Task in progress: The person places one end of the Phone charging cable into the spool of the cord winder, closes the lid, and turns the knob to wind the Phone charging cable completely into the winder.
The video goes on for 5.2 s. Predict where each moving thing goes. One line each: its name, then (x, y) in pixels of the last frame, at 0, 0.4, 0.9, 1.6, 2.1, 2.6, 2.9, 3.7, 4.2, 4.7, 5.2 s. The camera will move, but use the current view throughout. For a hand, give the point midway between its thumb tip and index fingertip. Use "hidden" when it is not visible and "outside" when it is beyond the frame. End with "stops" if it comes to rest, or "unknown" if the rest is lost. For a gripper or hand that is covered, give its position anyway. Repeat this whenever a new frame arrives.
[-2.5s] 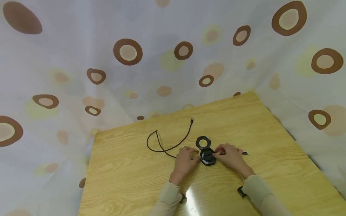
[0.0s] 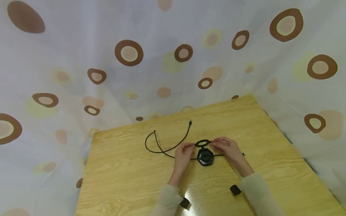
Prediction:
left hand: (197, 144) (198, 151) (199, 155) (207, 152) (207, 152) (208, 152) (211, 152) stops
right hand: (216, 140) (219, 146) (217, 150) (212, 153) (212, 153) (213, 152) (217, 151) (216, 153) (216, 154) (217, 154) (224, 153)

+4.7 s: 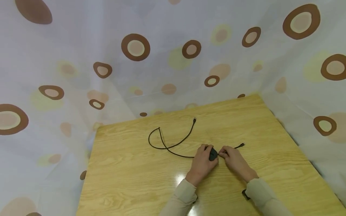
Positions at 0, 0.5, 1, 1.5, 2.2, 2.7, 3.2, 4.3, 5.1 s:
black phone charging cable: (167, 149) (172, 147) (178, 148) (178, 148) (177, 149) (177, 148) (182, 150) stops
right hand: (221, 153) (229, 152) (237, 152) (219, 152) (218, 153) (218, 152) (227, 152) (213, 152) (218, 150)

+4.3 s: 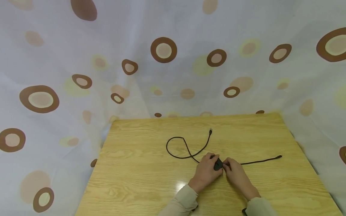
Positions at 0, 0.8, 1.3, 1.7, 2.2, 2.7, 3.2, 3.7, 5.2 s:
black cord winder: (218, 164) (217, 164) (217, 164) (217, 164) (217, 164) (214, 164) (211, 164) (206, 165) (197, 164)
black phone charging cable: (191, 156) (193, 156) (194, 157) (197, 159) (197, 160) (195, 160) (193, 160) (187, 160) (207, 165)
left hand: (222, 159) (223, 159) (222, 159) (222, 159) (222, 159) (219, 159) (218, 160) (213, 160) (201, 155)
right hand: (224, 164) (229, 163) (233, 164) (240, 164) (224, 162) (222, 163) (223, 164) (224, 163) (213, 161)

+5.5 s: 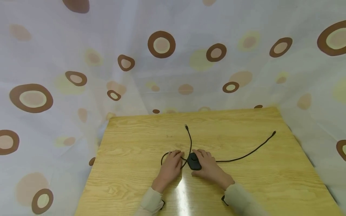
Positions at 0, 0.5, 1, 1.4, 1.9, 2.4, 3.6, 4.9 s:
black cord winder: (194, 161) (194, 159) (196, 157) (198, 152) (200, 137) (200, 126) (208, 128) (219, 133)
black phone charging cable: (185, 160) (185, 156) (186, 153) (186, 145) (186, 123) (189, 112) (195, 116) (202, 122)
left hand: (187, 153) (182, 152) (181, 150) (172, 151) (179, 139) (207, 148) (210, 155) (200, 156)
right hand: (196, 159) (194, 156) (196, 154) (197, 148) (199, 133) (201, 120) (211, 121) (222, 125)

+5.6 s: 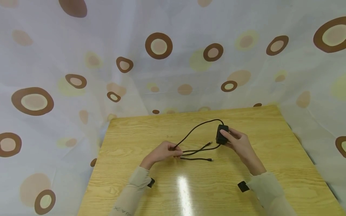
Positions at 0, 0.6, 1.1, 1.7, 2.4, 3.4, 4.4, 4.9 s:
black cord winder: (222, 134) (240, 138) (248, 141) (241, 146) (237, 146) (234, 146) (231, 147) (232, 147)
black phone charging cable: (202, 124) (208, 127) (211, 130) (208, 128) (209, 126) stops
left hand: (186, 152) (173, 148) (168, 154) (170, 147) (217, 161) (224, 164) (218, 170) (219, 173)
right hand: (227, 128) (242, 130) (249, 132) (244, 137) (239, 137) (236, 138) (232, 139) (232, 139)

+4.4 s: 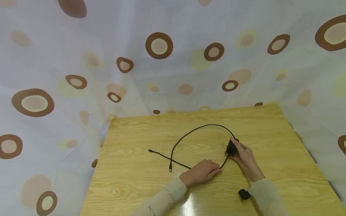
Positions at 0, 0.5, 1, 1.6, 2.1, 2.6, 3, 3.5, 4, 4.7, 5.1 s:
black cord winder: (232, 147) (233, 147) (233, 146) (234, 147) (234, 147) (235, 148) (239, 148) (246, 147) (256, 143) (260, 145) (260, 147)
black phone charging cable: (208, 125) (208, 125) (208, 125) (208, 125) (208, 126) (208, 126) (211, 128) (216, 134) (220, 132) (221, 140) (219, 138)
left hand: (220, 170) (220, 173) (219, 176) (208, 172) (190, 166) (179, 156) (176, 157) (178, 165) (178, 156) (171, 156) (168, 152)
right hand: (233, 138) (233, 138) (235, 138) (235, 138) (235, 139) (235, 140) (241, 140) (247, 139) (256, 135) (260, 138) (259, 139)

